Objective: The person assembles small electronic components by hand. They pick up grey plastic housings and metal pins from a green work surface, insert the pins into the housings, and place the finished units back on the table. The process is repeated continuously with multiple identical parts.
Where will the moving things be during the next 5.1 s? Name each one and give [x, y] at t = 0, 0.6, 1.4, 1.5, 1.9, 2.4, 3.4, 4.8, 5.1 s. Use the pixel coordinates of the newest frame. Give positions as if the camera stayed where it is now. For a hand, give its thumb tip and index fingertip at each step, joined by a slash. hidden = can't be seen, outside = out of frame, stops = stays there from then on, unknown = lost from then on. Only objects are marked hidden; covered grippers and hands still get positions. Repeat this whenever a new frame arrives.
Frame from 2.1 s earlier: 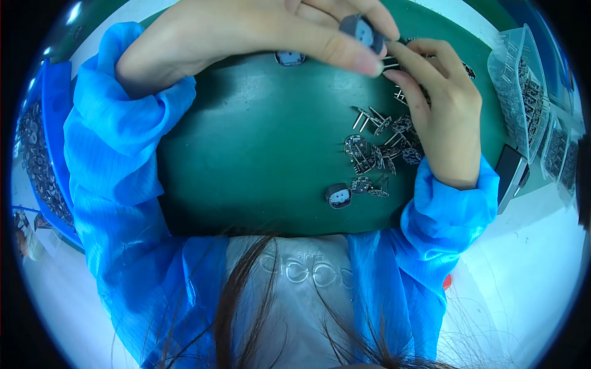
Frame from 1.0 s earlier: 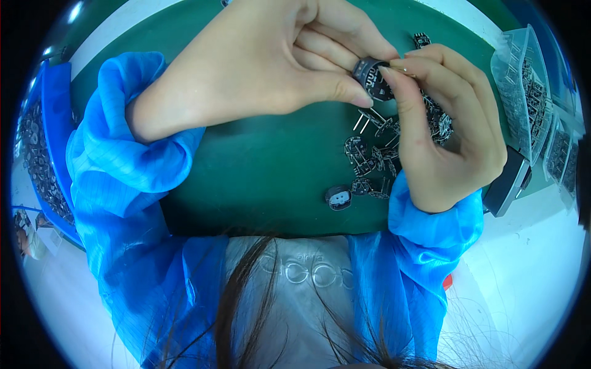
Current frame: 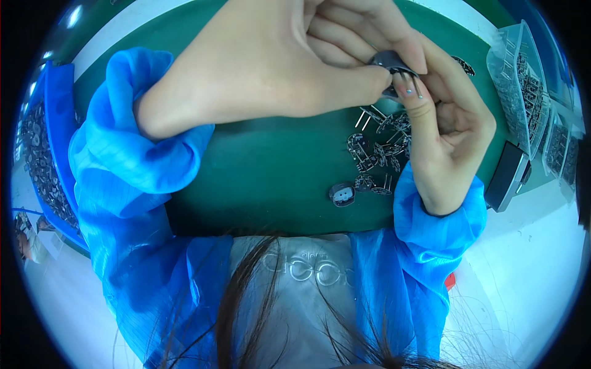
grey plastic housing: [392, 66] [407, 49] hidden hidden hidden hidden hidden hidden hidden
small circuit board with two metal pins: [404, 81] [402, 66] hidden hidden hidden hidden hidden hidden hidden
grey plastic housing: hidden hidden hidden hidden [300, 17] [359, 65] [360, 64] [362, 83] [358, 100]
small circuit board with two metal pins: hidden hidden [421, 41] [419, 38] [393, 48] [387, 73] [374, 66] [396, 84] [390, 98]
left hand: [369, 88]/[406, 70] [366, 61]/[390, 31] outside outside [290, 35]/[319, 5] [345, 81]/[367, 44] [360, 87]/[376, 56] [351, 77]/[386, 57] [340, 92]/[367, 73]
right hand: [405, 69]/[409, 27] [404, 73]/[419, 40] [416, 45]/[426, 30] [417, 41]/[425, 27] [399, 67]/[395, 39] [386, 67]/[385, 44] [386, 63]/[387, 22] [361, 82]/[344, 46] [363, 92]/[358, 68]

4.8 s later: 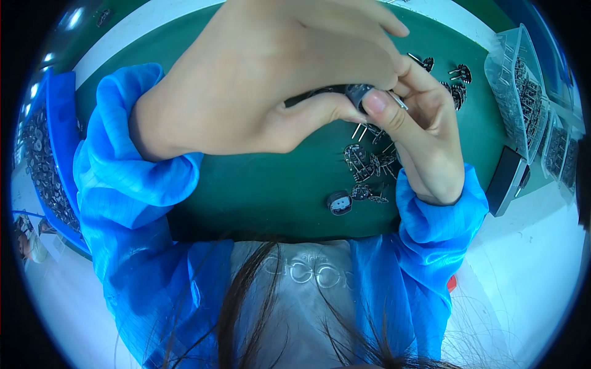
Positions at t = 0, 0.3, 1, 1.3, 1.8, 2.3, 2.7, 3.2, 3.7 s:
grey plastic housing: [359, 97] [355, 114] [413, 61] [411, 59] [428, 76] [416, 81] [415, 121] [399, 148] [394, 63]
small circuit board with two metal pins: [392, 98] [386, 111] [426, 82] [432, 79] [446, 98] [441, 94] [441, 135] [427, 155] [413, 78]
left hand: [348, 91]/[382, 72] [338, 106]/[363, 88] [372, 73]/[376, 42] [391, 91]/[386, 57] [406, 115]/[394, 77] [389, 116]/[444, 64] [407, 162]/[464, 111] [333, 172]/[407, 134] [333, 128]/[414, 45]
right hand: [358, 97]/[342, 59] [359, 107]/[355, 83] [407, 81]/[424, 45] [421, 81]/[414, 45] [430, 95]/[428, 59] [438, 91]/[395, 41] [428, 135]/[376, 69] [420, 169]/[370, 107] [413, 78]/[414, 40]

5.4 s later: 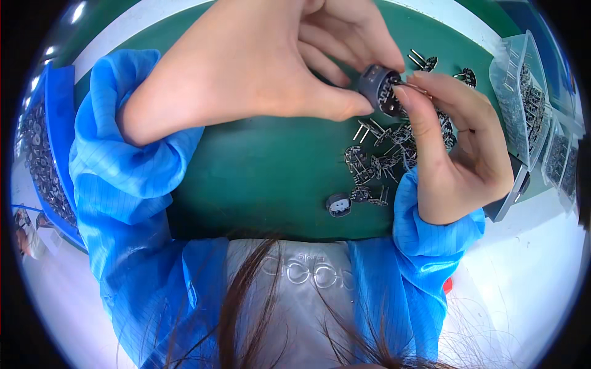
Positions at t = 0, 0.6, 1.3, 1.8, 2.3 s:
grey plastic housing: [377, 87] [381, 91] [380, 92] [378, 71] [356, 14]
small circuit board with two metal pins: [392, 94] [388, 95] [386, 96] [381, 79] hidden
left hand: [373, 114]/[401, 76] [357, 112]/[386, 76] [345, 110]/[366, 70] [364, 103]/[374, 57] outside
right hand: [401, 95]/[417, 73] [400, 93]/[417, 78] [402, 93]/[414, 77] [380, 83]/[392, 31] [424, 64]/[427, 32]

